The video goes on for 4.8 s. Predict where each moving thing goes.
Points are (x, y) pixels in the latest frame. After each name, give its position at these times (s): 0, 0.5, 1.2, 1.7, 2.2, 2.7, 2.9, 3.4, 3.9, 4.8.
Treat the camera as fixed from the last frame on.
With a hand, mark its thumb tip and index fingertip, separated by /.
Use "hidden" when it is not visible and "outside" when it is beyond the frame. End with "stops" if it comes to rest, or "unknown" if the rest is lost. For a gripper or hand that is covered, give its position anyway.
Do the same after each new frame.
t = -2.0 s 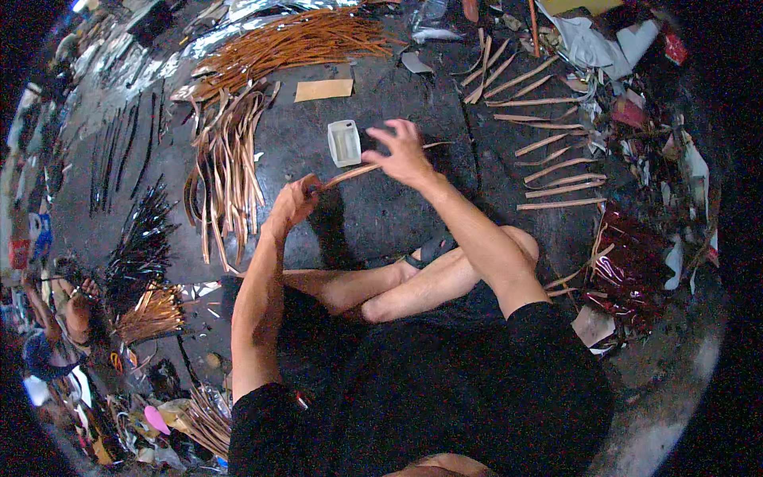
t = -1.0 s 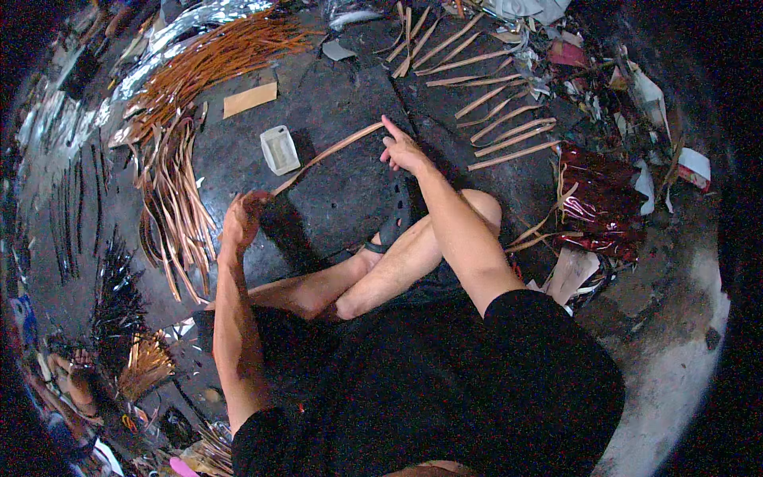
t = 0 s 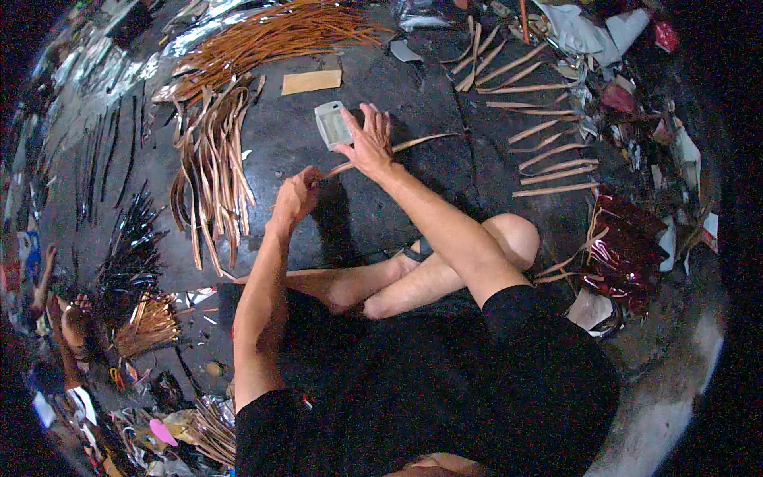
tan leather strip: (391, 149) (393, 148) (355, 163) (374, 155) (501, 152) (585, 218) (598, 231) (574, 236) stops
left hand: (316, 184)/(317, 177) (316, 181)/(321, 175) (266, 192)/(267, 189) (303, 189)/(296, 185) (481, 127)/(477, 126) (650, 199)/(651, 191) (567, 232)/(569, 223) (424, 153)/(427, 139) (230, 162)/(225, 163) (275, 204)/(273, 209)
right hand: (335, 152)/(343, 110) (342, 139)/(355, 128) (323, 204)/(316, 179) (310, 240)/(304, 219) (347, 223)/(343, 194) (343, 211)/(339, 186) (355, 218)/(351, 192) (366, 229)/(361, 203) (380, 224)/(377, 198) (342, 186)/(324, 174)

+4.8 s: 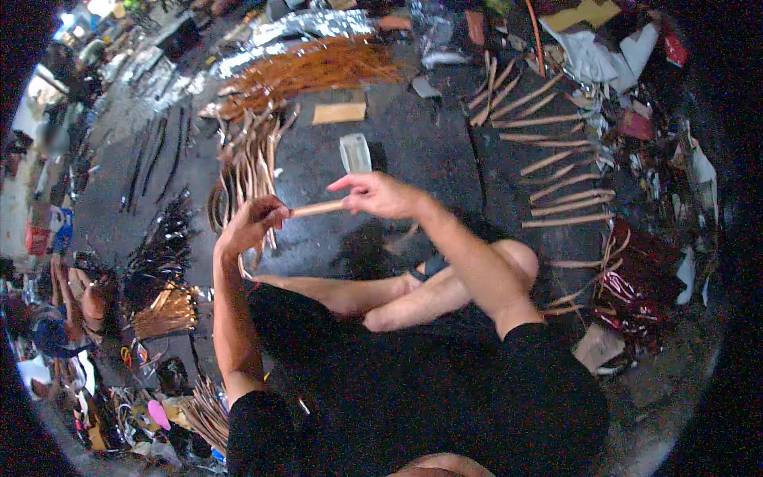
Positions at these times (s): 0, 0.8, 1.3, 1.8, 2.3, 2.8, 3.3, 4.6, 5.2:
tan leather strip: (322, 207) (385, 188) (390, 185) (388, 183) (374, 184) (381, 187) (364, 198) (532, 154) (573, 240)
left hand: (288, 212)/(287, 218) (331, 206)/(329, 205) (330, 210)/(329, 204) (327, 212)/(328, 207) (334, 208)/(335, 205) (328, 214)/(327, 213) (269, 199)/(278, 202) (549, 138)/(539, 134) (547, 224)/(542, 217)
right hand: (346, 201)/(332, 191) (376, 172)/(383, 146) (354, 170)/(369, 166) (433, 184)/(433, 166) (362, 179)/(365, 163) (385, 203)/(386, 180) (310, 247)/(294, 226) (326, 230)/(327, 219) (333, 228)/(334, 219)

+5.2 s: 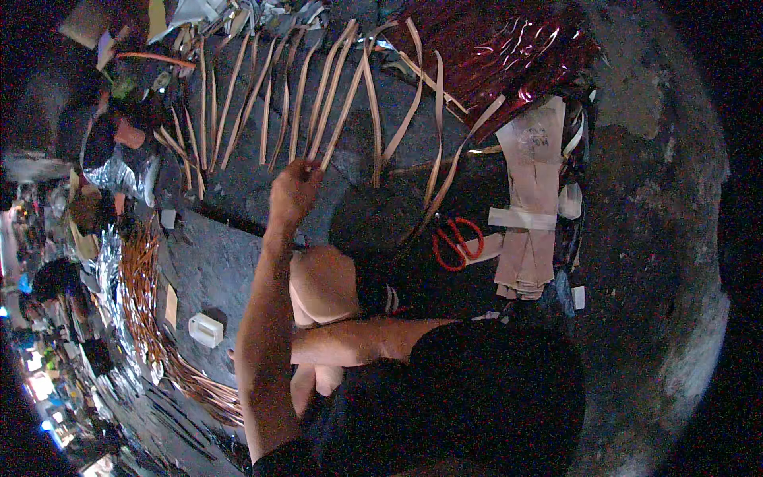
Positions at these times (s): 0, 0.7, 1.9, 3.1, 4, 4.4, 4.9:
tan leather strip: hidden hidden (162, 389) (234, 322) (228, 312) (230, 313) (241, 312)
left hand: (318, 170)/(310, 168) (207, 400)/(207, 396) (176, 403)/(177, 401) (239, 358)/(237, 352) (233, 362)/(231, 355) (237, 361)/(237, 355) (248, 358)/(249, 355)
right hand: (253, 366)/(248, 359) (263, 364)/(245, 353) (245, 369)/(231, 355) (215, 294)/(200, 280) (234, 259)/(225, 244) (243, 277)/(231, 258) (256, 358)/(238, 351)

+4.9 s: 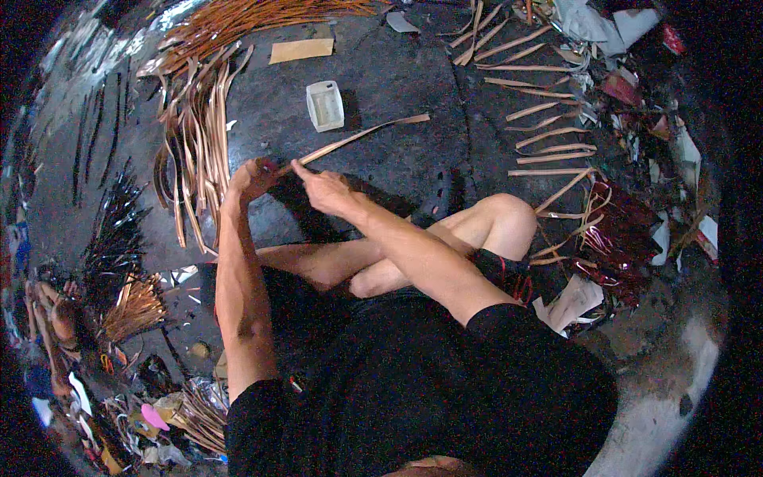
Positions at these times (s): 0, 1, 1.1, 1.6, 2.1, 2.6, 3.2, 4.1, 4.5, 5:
tan leather strip: (348, 140) (345, 136) (342, 138) (361, 120) (321, 112) (438, 135) (635, 304) (556, 323) stops
left hand: (278, 170)/(276, 169) (265, 159)/(265, 156) (244, 159)/(246, 155) (281, 168)/(274, 161) (262, 165)/(255, 161) (380, 110)/(377, 97) (626, 294)/(625, 289) (245, 169)/(244, 157) (215, 148)/(207, 151) (217, 140)/(206, 139)
right hand: (311, 183)/(302, 158) (315, 182)/(303, 154) (300, 198)/(283, 170) (313, 196)/(312, 177) (310, 185)/(315, 182) (326, 182)/(329, 174) (339, 185)/(340, 170) (322, 208)/(320, 183) (334, 205)/(331, 184) (332, 205)/(330, 186)

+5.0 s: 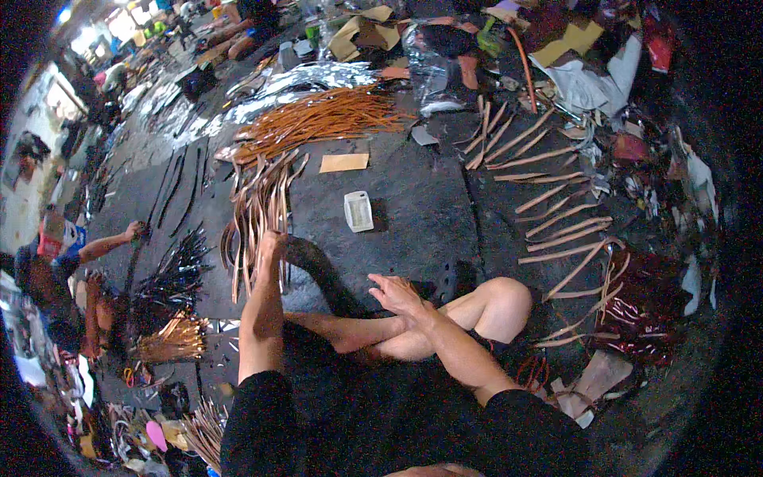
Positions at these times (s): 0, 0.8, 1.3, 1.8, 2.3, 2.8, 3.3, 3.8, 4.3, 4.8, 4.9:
left hand: (283, 227)/(273, 224) (313, 243)/(316, 247) (348, 256)/(349, 252) (348, 249)/(351, 243) (337, 244)/(344, 238) (337, 243)/(340, 240) (333, 247)/(332, 243) (345, 248)/(347, 243) (325, 248)/(325, 242) (335, 247)/(333, 239) (336, 249)/(335, 241)
right hand: (371, 290)/(371, 275) (419, 225)/(406, 215) (363, 231)/(371, 191) (342, 212)/(358, 191) (441, 218)/(448, 204) (438, 240)/(445, 219) (349, 263)/(349, 244) (365, 215)/(368, 200) (372, 260)/(374, 235) (313, 283)/(311, 274) (334, 290)/(334, 278)

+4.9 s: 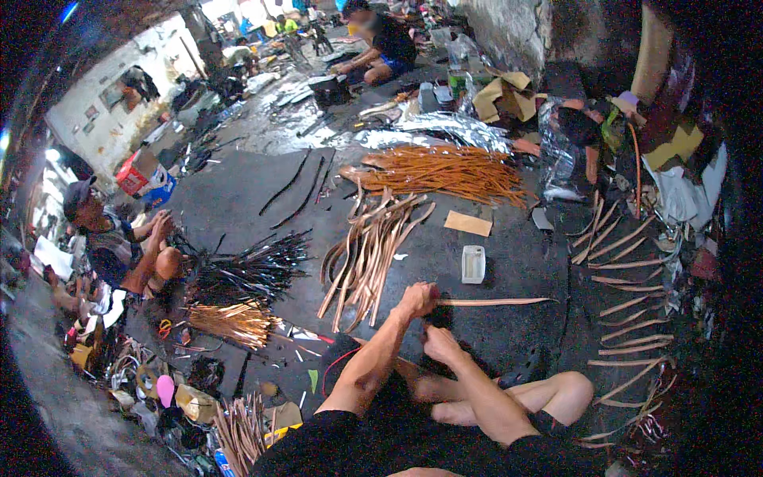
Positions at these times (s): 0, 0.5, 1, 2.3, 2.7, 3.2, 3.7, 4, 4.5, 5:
tan leather strip: (479, 302) (484, 302) (554, 301) hidden hidden hidden hidden hidden hidden hidden
tan leather strip: hidden hidden hidden hidden hidden hidden hidden hidden (376, 275) (474, 335)
left hand: (434, 302)/(435, 293) (434, 300)/(433, 297) (508, 283)/(522, 280) (566, 392)/(561, 396) (395, 335)/(402, 318) (371, 284)/(369, 274) (364, 283)/(362, 283) (364, 284)/(360, 281) (380, 275)/(375, 272) (410, 330)/(416, 331)
right hand: (421, 339)/(424, 328) (466, 355)/(471, 337) (435, 339)/(439, 325) (439, 358)/(444, 342) (440, 391)/(448, 369) (448, 394)/(455, 376) (445, 393)/(451, 374) (445, 392)/(450, 375) (451, 349)/(462, 318) (537, 341)/(532, 324)

